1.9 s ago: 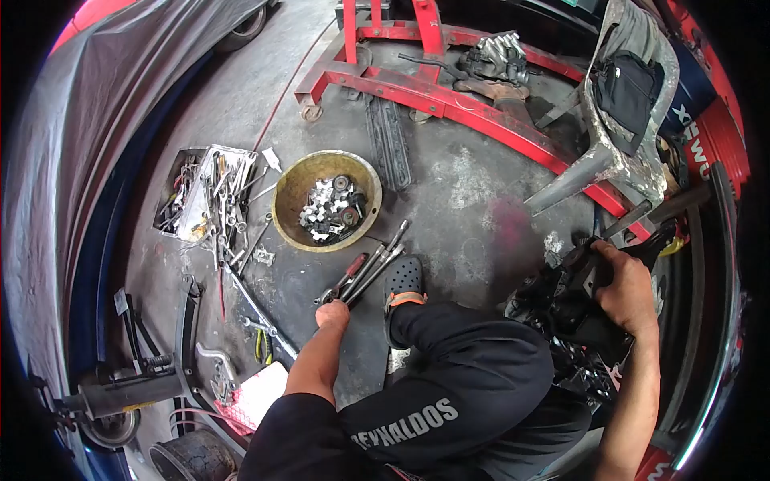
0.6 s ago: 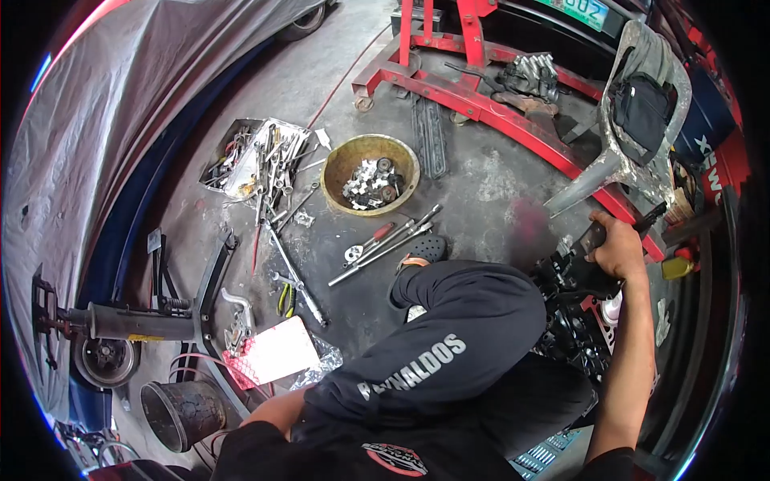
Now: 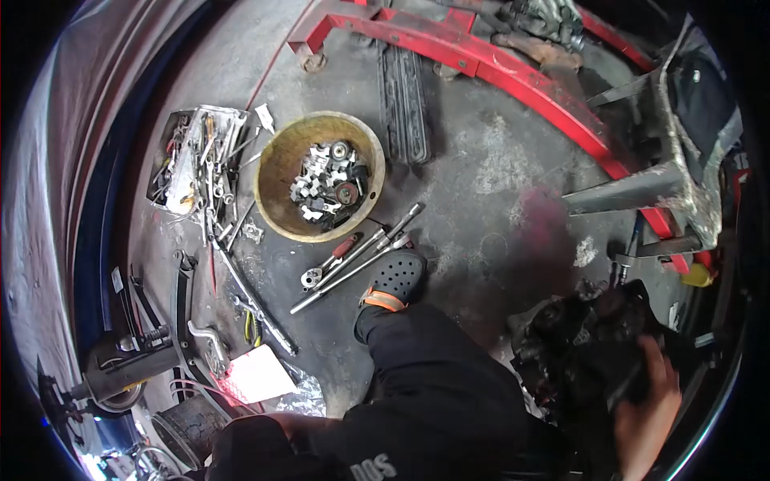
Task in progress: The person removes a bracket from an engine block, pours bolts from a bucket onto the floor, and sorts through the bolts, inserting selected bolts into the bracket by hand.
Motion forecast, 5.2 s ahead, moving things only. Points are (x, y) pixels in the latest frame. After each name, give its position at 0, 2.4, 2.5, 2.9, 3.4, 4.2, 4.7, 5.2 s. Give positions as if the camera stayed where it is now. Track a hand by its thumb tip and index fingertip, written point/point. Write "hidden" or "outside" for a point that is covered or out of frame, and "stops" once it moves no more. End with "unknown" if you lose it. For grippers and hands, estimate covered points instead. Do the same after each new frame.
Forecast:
black metal engine bracket: (614, 367) hidden hidden (613, 379) (620, 385) (615, 370) (613, 367) (619, 372)

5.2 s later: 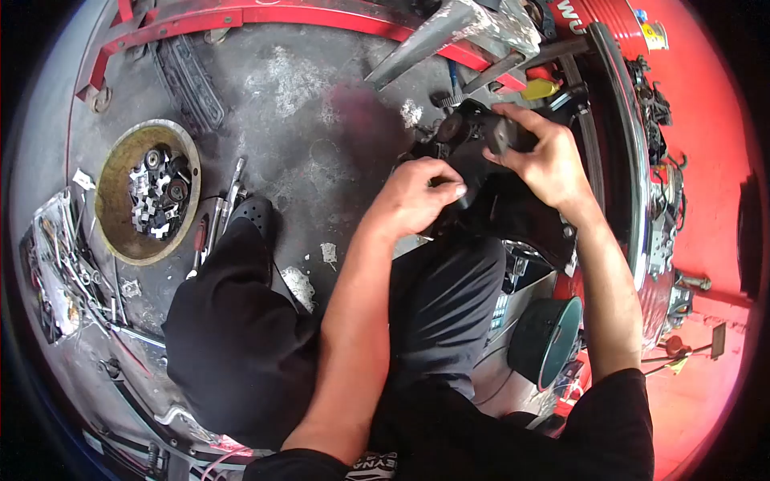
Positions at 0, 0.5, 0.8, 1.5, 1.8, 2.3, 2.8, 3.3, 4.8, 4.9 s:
black metal engine bracket: (487, 154) (488, 158) (489, 158) (489, 163) (489, 162) (477, 171) (457, 175) (448, 173) (444, 234) (455, 260)
left hand: (458, 189)/(456, 183) (457, 197)/(454, 198) (455, 193)/(446, 205) (454, 177)/(449, 193) (454, 193)/(445, 199) (417, 147)/(405, 146) (413, 151)/(418, 159) (382, 156)/(390, 169) (353, 150)/(385, 163) (355, 157)/(388, 176)
right hand: (494, 154)/(498, 110) (493, 165)/(497, 114) (494, 164)/(495, 114) (495, 170)/(495, 118) (499, 171)/(497, 119) (503, 165)/(496, 117) (497, 176)/(486, 126) (518, 178)/(480, 138) (495, 305)/(501, 266) (485, 337)/(495, 315)

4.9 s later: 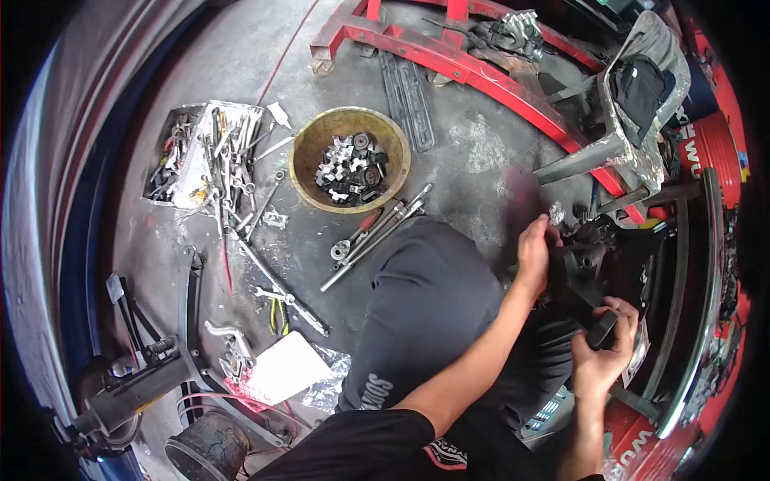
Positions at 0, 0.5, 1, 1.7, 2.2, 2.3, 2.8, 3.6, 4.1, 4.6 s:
black metal engine bracket: (582, 290) (515, 335) (535, 325) hidden outside outside outside hidden hidden hidden
left hand: (544, 215)/(556, 236) (546, 254)/(546, 226) (518, 228)/(506, 215) (642, 362)/(608, 313) (623, 444)/(593, 409) (633, 456)/(611, 430) unknown
right hand: (588, 335)/(601, 314) (515, 349)/(528, 339) (517, 348)/(529, 337) unknown

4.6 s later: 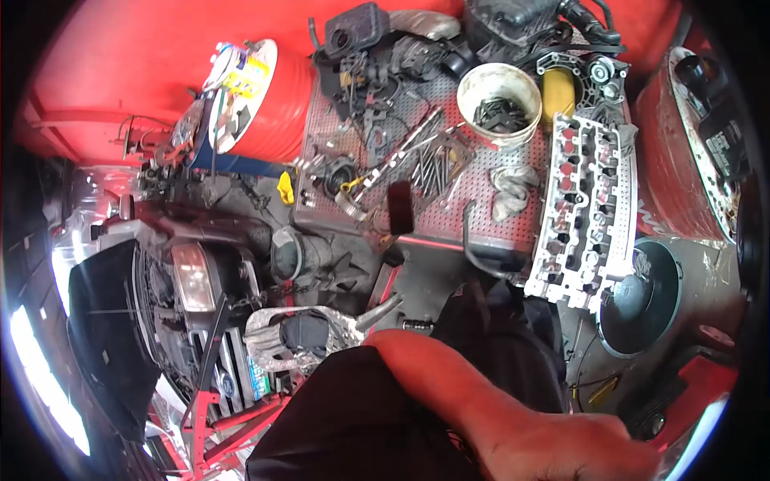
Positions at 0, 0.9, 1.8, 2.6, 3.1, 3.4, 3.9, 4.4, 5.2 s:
black metal engine bracket: hidden hidden (493, 404) (553, 354) (540, 337) (534, 322) (505, 204) (495, 206) (500, 188)
white plastic bucket with red label: (498, 106) (498, 106) (498, 106) (498, 106) (498, 106) (499, 109) (496, 130) (500, 133) (492, 126)
pile of assorted bolts: (498, 115) (498, 115) (498, 115) (498, 115) (498, 115) (504, 117) (495, 131) (493, 128) (502, 133)
black round ring: hidden (492, 97) hidden hidden hidden hidden (497, 123) (491, 113) hidden
left hand: outside (506, 198)/(505, 193) (495, 92)/(494, 89) (483, 113)/(486, 101) (468, 110)/(470, 101) (462, 101)/(455, 90) (458, 125)/(464, 132) (462, 115)/(448, 122) (468, 116)/(470, 120)
right hand: (538, 407)/(544, 402) (495, 396)/(501, 398) (482, 405)/(489, 408) (541, 395)/(555, 392) (532, 373)/(547, 371) (525, 355)/(545, 351) (512, 230)/(523, 219) (510, 223)/(518, 214) (492, 213)/(507, 199)

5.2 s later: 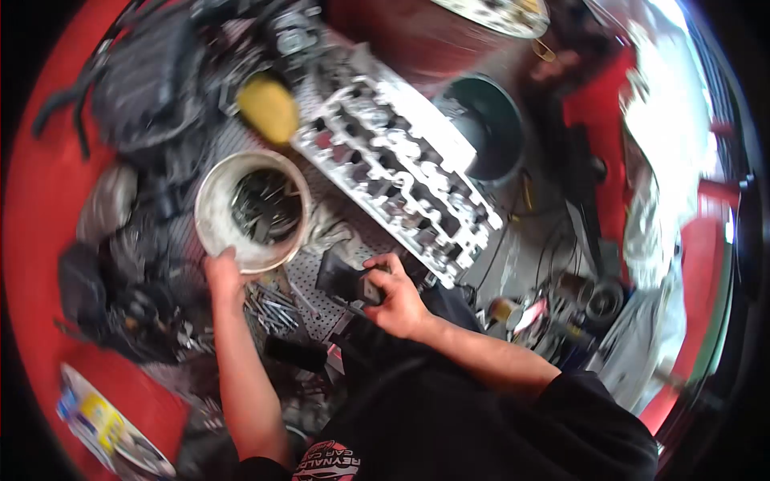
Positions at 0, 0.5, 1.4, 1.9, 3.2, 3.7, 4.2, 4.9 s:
black metal engine bracket: (346, 281) (519, 333) (564, 353) (554, 367) (500, 328) (501, 342) (493, 339) (486, 341)
white plastic bucket with red label: (253, 210) (229, 223) (577, 166) (575, 240) (534, 253) (536, 273) (535, 267) (536, 251)
pile of assorted bolts: (266, 206) hidden hidden (567, 240) (532, 252) (531, 272) (529, 267) (526, 261)
left hand: (233, 247)/(237, 241) (222, 287)/(233, 275) (601, 208)/(583, 196) (596, 252)/(589, 252) (550, 261)/(550, 257) (543, 286)/(546, 283) (540, 286)/(543, 280) (538, 272)/(542, 267)
right hand: (370, 306)/(365, 283) (516, 366)/(526, 353) (558, 362)/(563, 360) (552, 369)/(552, 373) (500, 331)/(498, 334) (500, 346)/(500, 349) (494, 347)/(493, 349) (487, 350)/(485, 351)

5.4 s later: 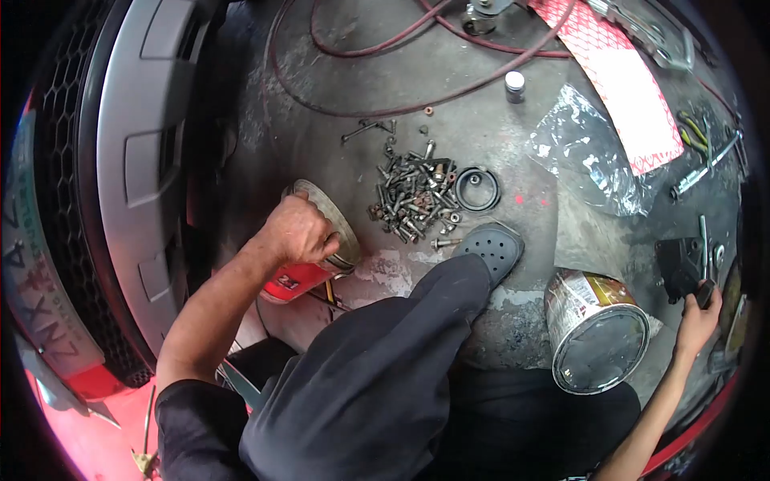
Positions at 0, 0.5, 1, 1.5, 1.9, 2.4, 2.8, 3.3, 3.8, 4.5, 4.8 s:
black metal engine bracket: (683, 267) (677, 259) (686, 263) (684, 267) (698, 274) (512, 270) (457, 301) (466, 300) stops
white plastic bucket with red label: (307, 247) (258, 214) (290, 161) stops
short steel bolt: hidden hidden hidden hidden (373, 184) (366, 252) (412, 276) (388, 251) (390, 236) (398, 248) (396, 245)
left hand: (332, 239)/(311, 237) (222, 192)/(219, 208) (279, 195)/(274, 200) (380, 184)/(382, 170) (373, 187)/(372, 180) (360, 256)/(365, 248) (400, 277)/(407, 270) (378, 251)/(387, 246) (387, 233)/(388, 238) (391, 244)/(396, 236) (392, 245)/(396, 235)
right hand: (694, 299)/(705, 281) (680, 285)/(698, 261) (700, 293)/(708, 280) (698, 296)/(703, 287) (716, 302)/(722, 291) (552, 343)/(567, 308) (474, 332)/(477, 314) (486, 330)/(490, 313) (490, 332)/(494, 313) stops

